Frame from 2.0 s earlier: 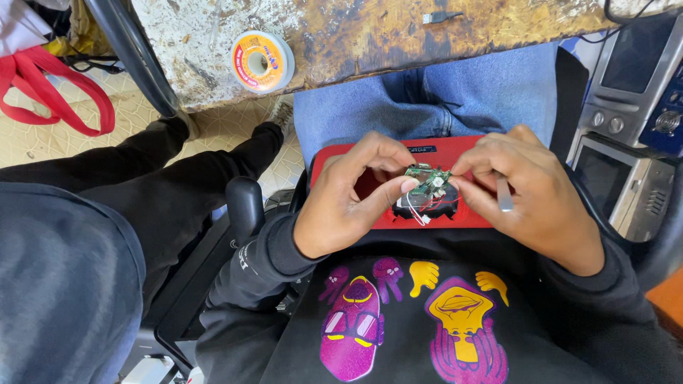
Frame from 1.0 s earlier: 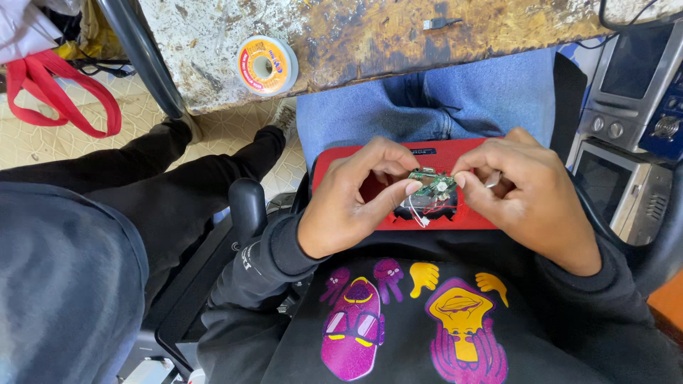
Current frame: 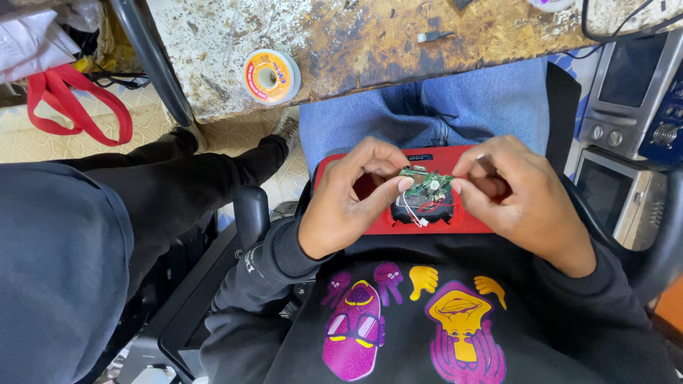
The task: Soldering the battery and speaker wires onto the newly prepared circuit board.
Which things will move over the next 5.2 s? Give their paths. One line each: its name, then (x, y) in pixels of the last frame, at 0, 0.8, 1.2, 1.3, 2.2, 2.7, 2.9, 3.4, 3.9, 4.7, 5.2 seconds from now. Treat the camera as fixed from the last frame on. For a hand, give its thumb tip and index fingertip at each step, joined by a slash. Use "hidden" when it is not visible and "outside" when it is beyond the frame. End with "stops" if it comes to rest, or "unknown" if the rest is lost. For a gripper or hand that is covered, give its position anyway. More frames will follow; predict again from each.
green circuit board with display: (428, 185) (425, 183) (426, 181) (426, 182) (429, 186) (437, 190) (441, 197) (446, 196) (442, 196) (439, 196) (435, 197)
metal tweezers: (486, 167) (476, 176) (481, 162) (481, 160) (481, 160) (501, 169) (508, 190) (501, 206) (497, 210) (512, 207) (519, 192)
left hand: (409, 181)/(406, 170) (407, 180)/(404, 170) (407, 178)/(402, 170) (408, 178)/(403, 169) (410, 185)/(409, 176) (407, 192)/(412, 196) (411, 199)/(415, 203) (415, 197)/(421, 212) (415, 188)/(418, 195) (413, 188)/(417, 187) (411, 191)/(425, 171)
right hand: (457, 182)/(460, 176) (453, 183)/(451, 182) (454, 180)/(457, 175) (455, 179)/(452, 173) (455, 187)/(456, 189) (459, 207)/(467, 196) (460, 219)/(473, 210) (457, 220)/(471, 216) (457, 220)/(467, 216) (461, 222)/(464, 210) (465, 218)/(461, 198)

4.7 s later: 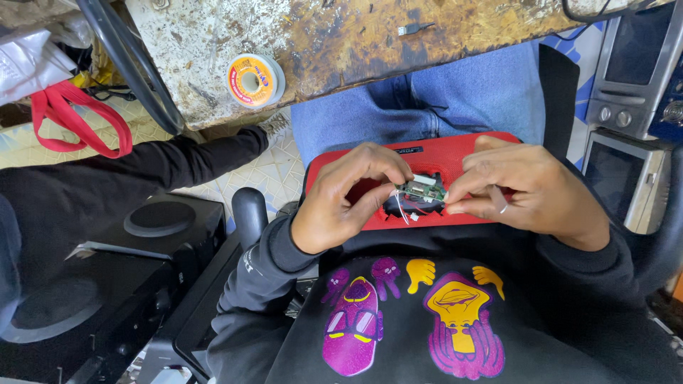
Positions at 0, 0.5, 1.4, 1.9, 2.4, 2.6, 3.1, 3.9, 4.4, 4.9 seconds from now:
green circuit board with display: (423, 191) (421, 192) (415, 190) (416, 194) (416, 196) (417, 196) (415, 196) (417, 195) (413, 200) (412, 200)
metal tweezers: (497, 198) (504, 182) (483, 177) (470, 177) (467, 191) (461, 191) (453, 190) (468, 192) (448, 209) (436, 219)
left hand: (395, 184)/(399, 183) (396, 187)/(408, 167) (393, 184)/(406, 167) (395, 187)/(410, 175) (396, 189)/(411, 177) (396, 189)/(411, 177) (396, 187)/(411, 178) (398, 189)/(411, 177) (406, 199)/(414, 186) (409, 204)/(417, 190)
right hand: (448, 215)/(449, 203) (452, 211)/(446, 192) (449, 204)/(439, 192) (450, 199)/(439, 190) (449, 202)/(434, 195) (448, 202)/(435, 196) (445, 199)/(438, 200) (451, 214)/(439, 203) (437, 231)/(437, 216) (436, 232)/(431, 219)

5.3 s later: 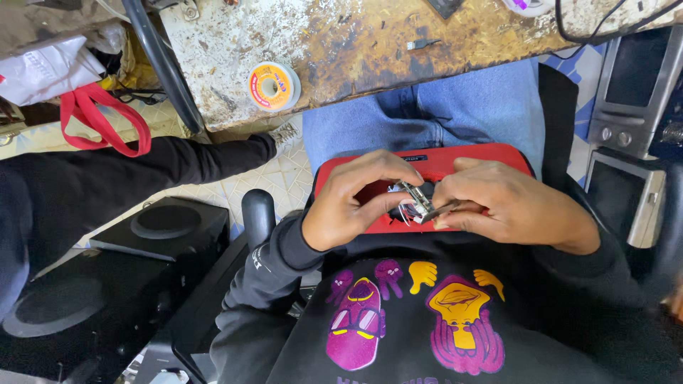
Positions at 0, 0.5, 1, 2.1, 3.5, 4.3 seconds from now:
green circuit board with display: (417, 198) (420, 202) (420, 199) (420, 188) (423, 213) (430, 209)
metal tweezers: (442, 210) (445, 211) (446, 213) (453, 169) (437, 210) (435, 210)
left hand: (412, 200)/(418, 187) (409, 207)/(412, 211) (408, 203)/(409, 210) (406, 194)/(401, 201) (423, 235)/(433, 198) (425, 227)/(433, 196)
right hand: (435, 230)/(438, 215) (435, 231)/(437, 215) (435, 227)/(443, 218) (432, 219)/(435, 165) (427, 229)/(428, 175) (427, 223)/(428, 174)

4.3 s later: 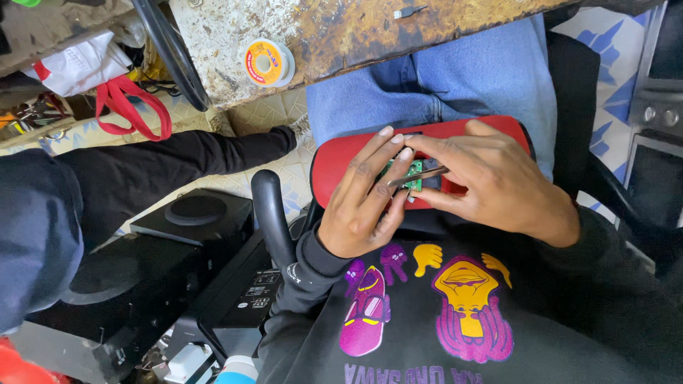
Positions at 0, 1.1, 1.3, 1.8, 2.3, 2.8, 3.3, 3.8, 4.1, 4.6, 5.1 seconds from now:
metal tweezers: (419, 176) (416, 175) (415, 175) (413, 185) (413, 185) (413, 185) (422, 190) stops
left hand: (404, 190)/(408, 156) (413, 186)/(413, 153) (411, 183)/(411, 152) (389, 182)/(408, 154) (407, 189)/(408, 155) (405, 185)/(408, 155) (405, 200)/(409, 187) (413, 197)/(416, 191) (410, 198)/(413, 191) (410, 196)/(413, 193) (408, 185)/(403, 136)
right hand: (413, 190)/(410, 140) (415, 185)/(413, 136) (416, 185)/(411, 136) (418, 191)/(409, 139) (418, 193)/(407, 140) (417, 193)/(406, 138) (423, 193)/(409, 138) (425, 196)/(405, 140) (424, 197)/(405, 142) (426, 200)/(407, 143) (436, 184)/(403, 145)

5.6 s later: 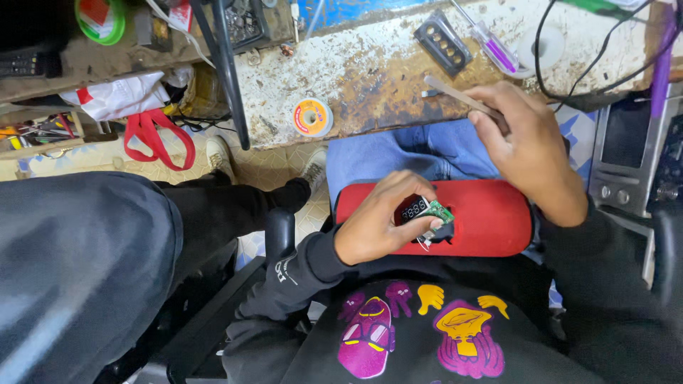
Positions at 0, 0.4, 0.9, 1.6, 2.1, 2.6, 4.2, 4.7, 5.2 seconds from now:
green circuit board with display: (429, 212) (427, 202) (426, 193) (421, 185) stops
metal tweezers: (465, 100) (421, 51) (428, 60) stops
small USB plug with wire stub: (431, 93) (431, 93) (426, 88) (433, 112) (415, 170) (397, 166) (402, 166) (406, 166) (355, 178)
left hand: (439, 222)/(433, 204) (431, 223)/(432, 194) (431, 212)/(434, 176) (420, 181)/(412, 143) (423, 192)/(423, 167) (399, 184)/(393, 200) (413, 177)/(420, 177) (417, 177)/(422, 176) (350, 195)/(364, 192)
right hand: (474, 114)/(467, 97) (440, 73)/(431, 54) (429, 104)/(428, 92) (436, 127)/(433, 114) (422, 181)/(414, 177) (603, 210)/(599, 201) unknown

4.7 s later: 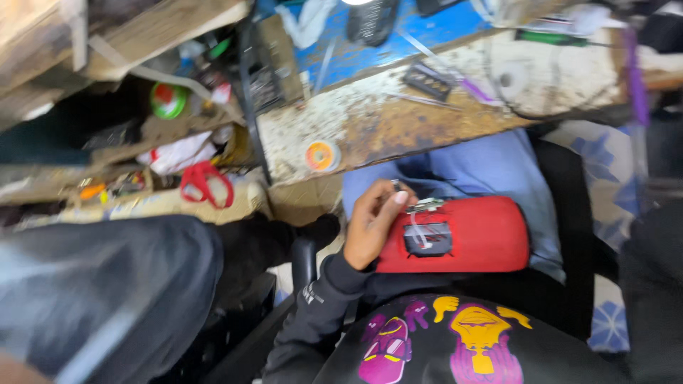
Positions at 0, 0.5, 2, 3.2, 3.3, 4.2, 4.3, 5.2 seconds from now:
small USB plug with wire stub: (397, 187) (338, 202) hidden hidden hidden hidden hidden hidden
small jar of yellow flux: (169, 102) (169, 102) (328, 193) (360, 178) (362, 179) (361, 171) (361, 171) (353, 166)
green jar lid with red and white label: (166, 99) (166, 99) (314, 185) (361, 168) (362, 169) (362, 157) (362, 156) (386, 117)
left hand: (402, 194)/(409, 194) (337, 209)/(352, 207) (269, 161)/(293, 148) (338, 128)/(350, 143) (343, 128)/(354, 144) (330, 132)/(344, 146) (332, 136)/(345, 146) (315, 133)/(333, 150)

